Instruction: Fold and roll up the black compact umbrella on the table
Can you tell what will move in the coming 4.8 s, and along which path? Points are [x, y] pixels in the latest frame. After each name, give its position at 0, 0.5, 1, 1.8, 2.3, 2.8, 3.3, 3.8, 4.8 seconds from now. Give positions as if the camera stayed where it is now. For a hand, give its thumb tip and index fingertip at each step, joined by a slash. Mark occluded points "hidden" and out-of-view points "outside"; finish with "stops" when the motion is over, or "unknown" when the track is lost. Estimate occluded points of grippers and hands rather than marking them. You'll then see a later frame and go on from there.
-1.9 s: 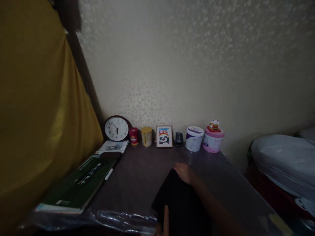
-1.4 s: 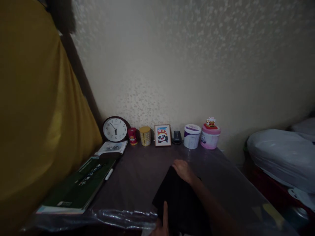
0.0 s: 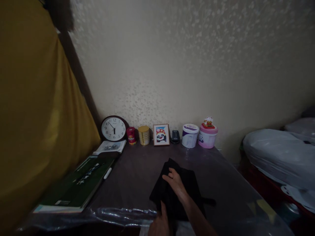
left hand: [164, 226]/[162, 201] [170, 216]/[171, 202] [165, 216]/[171, 198] [162, 207]/[166, 193] [164, 211]/[164, 193] [164, 220]/[164, 194] [164, 217]/[163, 194] [165, 214]/[164, 202] [160, 219]/[162, 194]

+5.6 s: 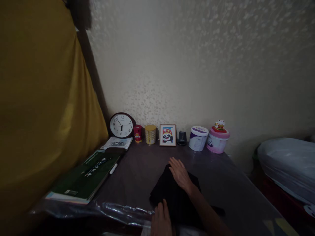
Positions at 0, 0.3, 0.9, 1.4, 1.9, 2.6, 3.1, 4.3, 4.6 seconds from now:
left hand: [162, 219]/[163, 199] [166, 225]/[163, 200] [170, 223]/[161, 201] [170, 224]/[162, 201] [170, 222]/[161, 200] [169, 223]/[161, 201] [171, 227]/[171, 197] [169, 222]/[164, 199] [169, 221]/[162, 199]
right hand: [171, 168]/[167, 164] [163, 191]/[159, 195] [206, 194]/[203, 191] [201, 194]/[199, 191] [195, 183]/[192, 179] [165, 175]/[169, 168] [165, 175]/[169, 168] [164, 185]/[160, 188] [164, 187]/[160, 191]

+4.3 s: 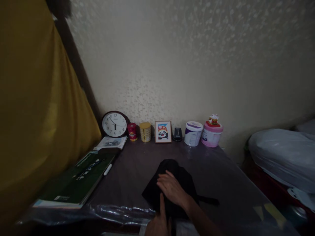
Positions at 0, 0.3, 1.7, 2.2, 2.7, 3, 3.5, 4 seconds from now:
black compact umbrella: [171, 189] [172, 189] hidden hidden [179, 191] stops

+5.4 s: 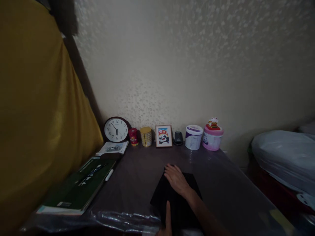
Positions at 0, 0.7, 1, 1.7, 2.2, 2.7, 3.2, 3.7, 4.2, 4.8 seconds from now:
black compact umbrella: [176, 198] [176, 198] [174, 195] stops
left hand: [169, 227]/[166, 206] [171, 233]/[163, 204] [171, 226]/[162, 201] [170, 227]/[162, 200] [170, 228]/[159, 204] [169, 226]/[166, 196] [167, 227]/[163, 197] [168, 228]/[159, 199] [168, 225]/[161, 202] [170, 224]/[160, 199]
right hand: [167, 173]/[164, 171] [202, 190]/[200, 187] [195, 193]/[193, 192] [168, 180]/[170, 171] unknown

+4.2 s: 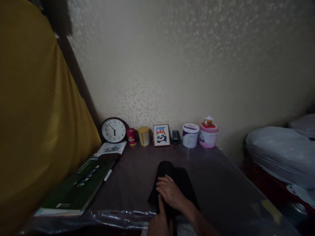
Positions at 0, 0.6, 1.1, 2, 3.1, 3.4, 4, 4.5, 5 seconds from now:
right hand: [160, 188]/[155, 190] [188, 180]/[186, 183] [184, 170]/[181, 168] [180, 172]/[179, 174] [181, 168]/[181, 172] [183, 168]/[183, 172] [187, 179]/[189, 185] [179, 170]/[176, 172] [160, 174]/[162, 168]

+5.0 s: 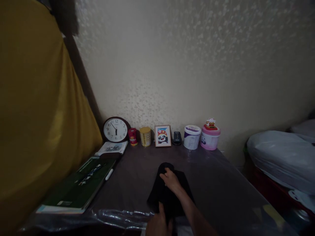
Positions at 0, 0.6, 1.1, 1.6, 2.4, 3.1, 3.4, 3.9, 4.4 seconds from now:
left hand: [167, 221]/[159, 202] [169, 218]/[172, 197] [160, 213]/[165, 194] unknown
right hand: [161, 174]/[163, 169] [162, 180]/[158, 180] [167, 166]/[163, 165] [161, 193]/[154, 195] [188, 183]/[185, 186] [177, 174]/[175, 173] [167, 171]/[166, 169] [160, 176]/[160, 174] [162, 182]/[159, 184]

